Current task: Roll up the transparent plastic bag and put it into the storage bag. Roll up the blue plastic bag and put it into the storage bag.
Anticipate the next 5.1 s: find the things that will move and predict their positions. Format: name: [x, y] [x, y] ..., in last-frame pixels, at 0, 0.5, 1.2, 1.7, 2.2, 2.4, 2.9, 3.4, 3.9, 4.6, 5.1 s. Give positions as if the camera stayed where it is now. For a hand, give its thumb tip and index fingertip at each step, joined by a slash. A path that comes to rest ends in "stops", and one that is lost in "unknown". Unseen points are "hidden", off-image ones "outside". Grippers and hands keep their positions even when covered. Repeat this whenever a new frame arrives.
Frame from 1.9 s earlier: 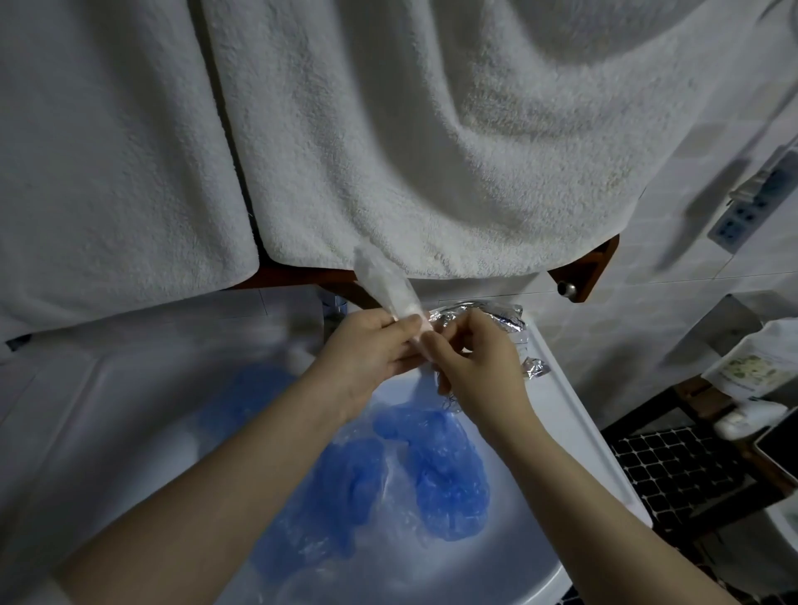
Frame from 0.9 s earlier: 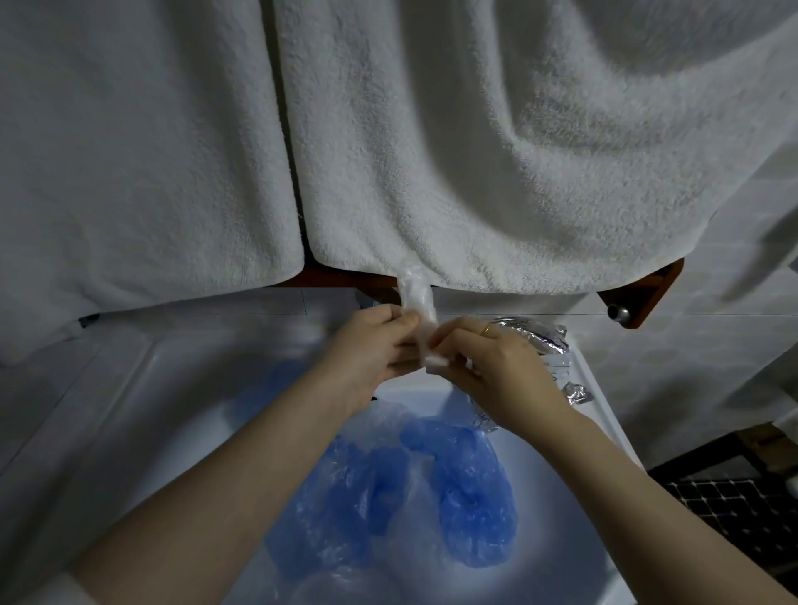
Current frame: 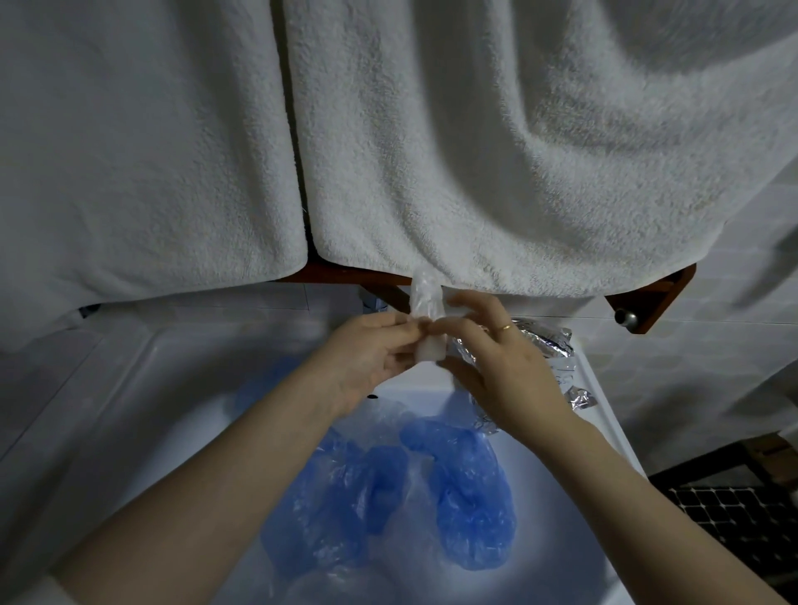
transparent plastic bag: [428, 314] [431, 326] [453, 323] [478, 334] [494, 341] [531, 321] [503, 321] hidden hidden hidden hidden
silver foil storage bag: [549, 358] [549, 358] [549, 358] [549, 358] [549, 358] [531, 312] [538, 333] [506, 389] [526, 308] [509, 327] [523, 333]
left hand: [430, 320]/[442, 326] [428, 304]/[438, 303] [448, 311]/[457, 310] [470, 363]/[465, 315] [490, 358]/[486, 335] [487, 338]/[469, 317] [473, 348]/[482, 348] [474, 372]/[476, 380] [474, 311]/[476, 312] [440, 446]/[440, 402] [428, 403]/[420, 411]
right hand: [437, 353]/[433, 323] [434, 340]/[430, 342] [463, 312]/[470, 297] [457, 356]/[443, 348] [501, 342]/[511, 357] [531, 320]/[521, 323] [507, 324]/[518, 336] [489, 403]/[478, 401] [545, 343]/[534, 329] [515, 345]/[517, 329] [438, 460]/[448, 425]

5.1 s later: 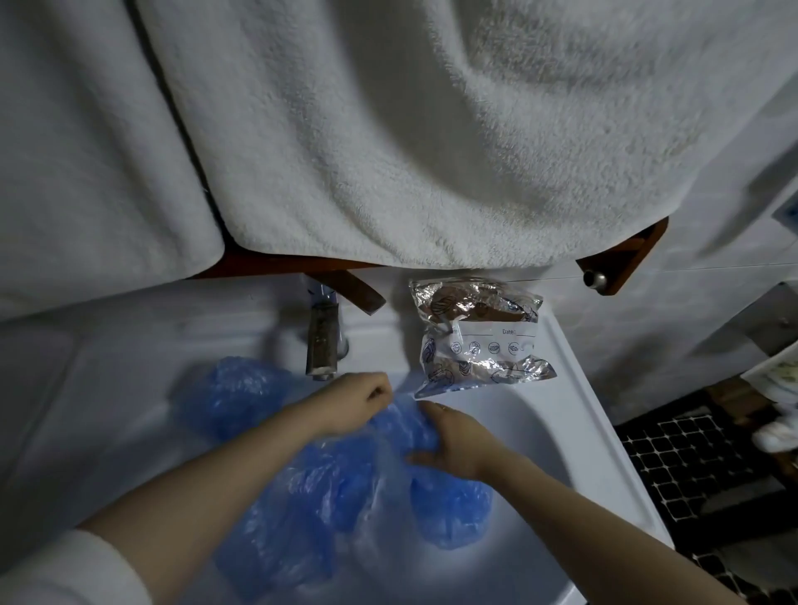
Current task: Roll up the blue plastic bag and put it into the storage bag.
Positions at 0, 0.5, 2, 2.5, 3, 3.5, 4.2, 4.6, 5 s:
blue plastic bag: [408, 428] [426, 378] [423, 342] [411, 292] [387, 312] [406, 296] [375, 320] [358, 332] [376, 327]
left hand: [391, 393]/[382, 404] [387, 328]/[393, 343] [376, 303]/[381, 307] [299, 258]/[323, 251] [279, 252]/[341, 257] [294, 249]/[341, 253] [342, 268]/[372, 286] [317, 273]/[345, 274] [330, 250]/[378, 269]
right hand: [406, 451]/[416, 410] [447, 340]/[431, 341] [501, 266]/[497, 290] [544, 277]/[498, 263] [487, 272]/[428, 272] [505, 252]/[486, 257] [362, 401]/[328, 373] [360, 430]/[360, 393] [400, 342]/[394, 343]

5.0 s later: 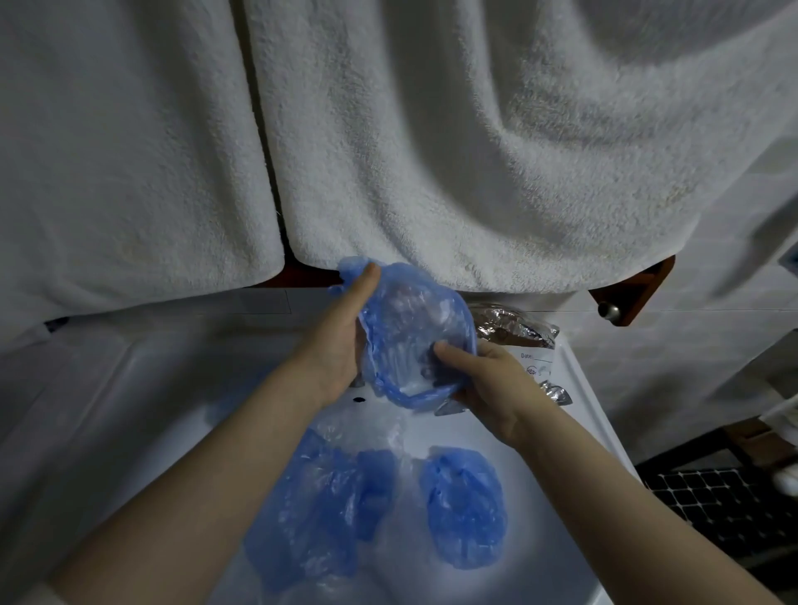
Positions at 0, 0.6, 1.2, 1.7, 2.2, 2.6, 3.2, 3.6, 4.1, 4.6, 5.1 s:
blue plastic bag: [414, 333] [419, 337] [411, 334] [408, 334] [411, 341] [436, 332] [413, 361] [413, 391] [414, 386] [416, 390] [410, 396]
left hand: [383, 263]/[418, 283] [397, 360]/[404, 354] [402, 377]/[408, 349] [392, 354]/[396, 351] [398, 360]/[407, 353] [383, 377]/[398, 384] [384, 330]/[382, 330] [401, 350]/[401, 336] [404, 340]/[407, 326] [389, 343]/[390, 330] [366, 342]/[387, 340]
right hand: [432, 350]/[426, 351] [443, 382]/[452, 379] [441, 375]/[429, 366] [433, 364]/[431, 348] [447, 358]/[443, 348] [487, 387]/[485, 377] [483, 345]/[482, 342] [442, 320]/[437, 316] [434, 343]/[432, 328] [448, 332]/[444, 330] [436, 331]/[426, 329]

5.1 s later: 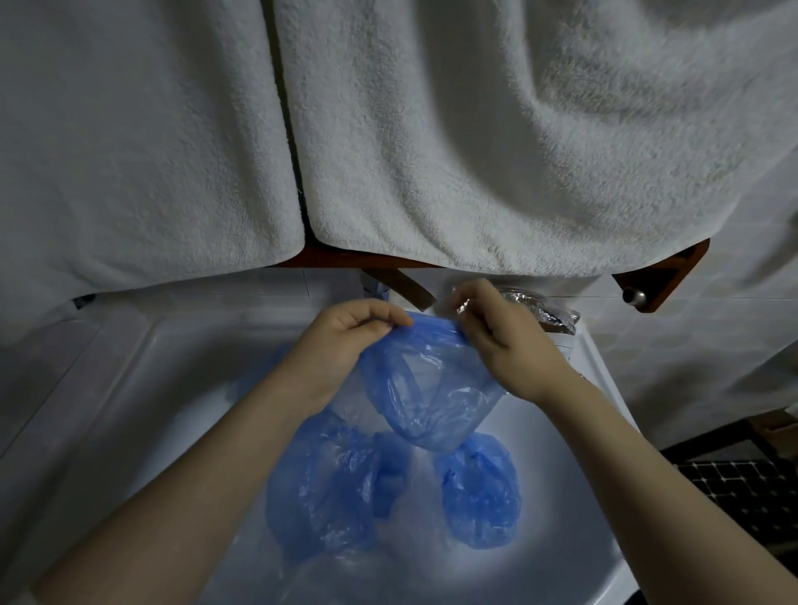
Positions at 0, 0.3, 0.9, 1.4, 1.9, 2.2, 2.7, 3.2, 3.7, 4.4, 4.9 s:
blue plastic bag: [431, 378] [439, 367] [438, 353] [436, 362] [424, 341] [430, 360] [437, 342] [449, 325] [447, 337] [435, 351] [433, 336]
left hand: [387, 323]/[409, 321] [426, 338]/[428, 316] [394, 321]/[401, 302] [407, 320]/[436, 303] [408, 324]/[420, 308] [410, 338]/[417, 328] [384, 325]/[414, 328] [426, 326]/[418, 316] [426, 327]/[424, 324] [430, 334]/[435, 336] [419, 335]/[426, 329]
right hand: [459, 313]/[448, 311] [446, 348]/[463, 325] [500, 332]/[489, 323] [457, 322]/[452, 325] [462, 333]/[454, 317] [459, 330]/[461, 328] [497, 329]/[480, 328] [480, 334]/[491, 319] [491, 331]/[487, 303] [442, 345]/[457, 341] [451, 339]/[450, 333]

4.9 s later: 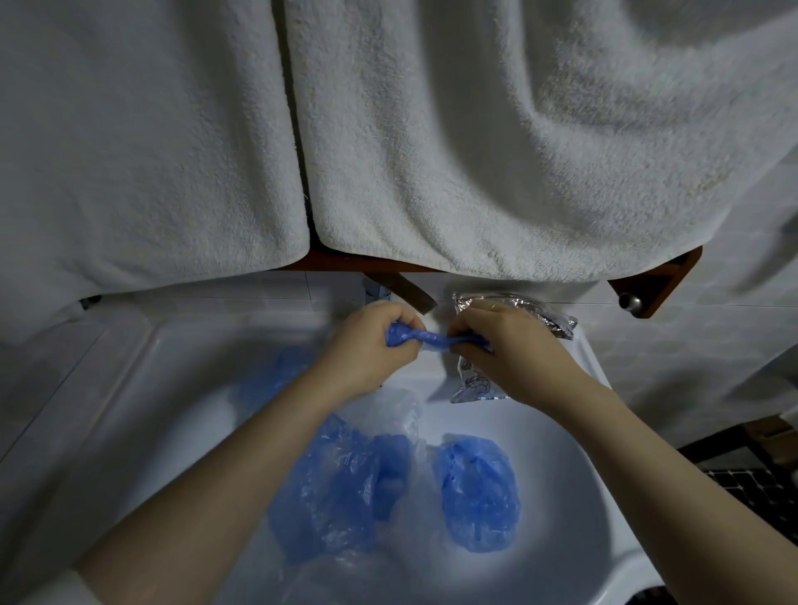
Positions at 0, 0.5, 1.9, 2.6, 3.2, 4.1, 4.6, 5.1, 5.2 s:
silver foil storage bag: [526, 314] [526, 314] [526, 314] [526, 314] [526, 314] [526, 314] [526, 314] [526, 314] [526, 335]
blue plastic bag: [434, 338] [415, 328] [339, 307] [327, 324] [361, 330] [462, 334] [493, 332] [514, 315] [514, 313]
left hand: [420, 337]/[427, 331] [391, 304]/[383, 286] [364, 309]/[343, 272] [333, 299]/[336, 300] [362, 320]/[371, 319] [450, 322]/[471, 319] [503, 350]/[501, 337] [449, 313]/[445, 313] [454, 310]/[456, 311]
right hand: [452, 341]/[451, 335] [447, 347]/[447, 346] [352, 330]/[364, 361] [334, 337]/[340, 334] [357, 339]/[376, 325] [467, 328]/[460, 319] [494, 333]/[491, 327] [527, 302]/[528, 319] [529, 306]/[528, 319]

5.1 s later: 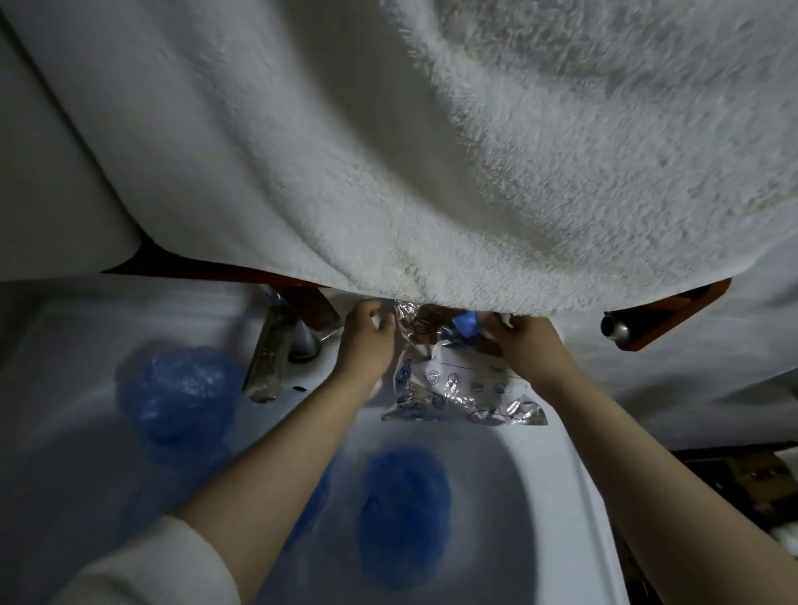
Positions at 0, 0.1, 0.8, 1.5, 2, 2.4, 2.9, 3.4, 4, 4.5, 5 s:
silver foil storage bag: [464, 371] [463, 369] [447, 404] [468, 364] [429, 391] stops
blue plastic bag: [404, 515] [404, 515] [404, 515] [404, 515] [404, 515] [389, 519] [345, 468] [310, 451] [313, 473] [301, 449] [319, 383]
left hand: [387, 313]/[384, 310] [396, 307]/[399, 308] [395, 332]/[401, 337] [395, 376]/[420, 361] [365, 420]/[378, 414] [330, 449]/[345, 445] [334, 456]/[321, 440] [297, 398]/[304, 400] [290, 427]/[255, 433] [258, 459]/[190, 428] [222, 340]/[245, 319]
right hand: [481, 312]/[484, 330] [486, 314]/[486, 327] [459, 345]/[439, 342] [503, 307]/[512, 328] [404, 458]/[415, 462] [391, 514]/[387, 503] [347, 419]/[345, 410] [298, 444]/[306, 432] [317, 458]/[359, 466] [387, 453]/[381, 431] [425, 370]/[412, 372]

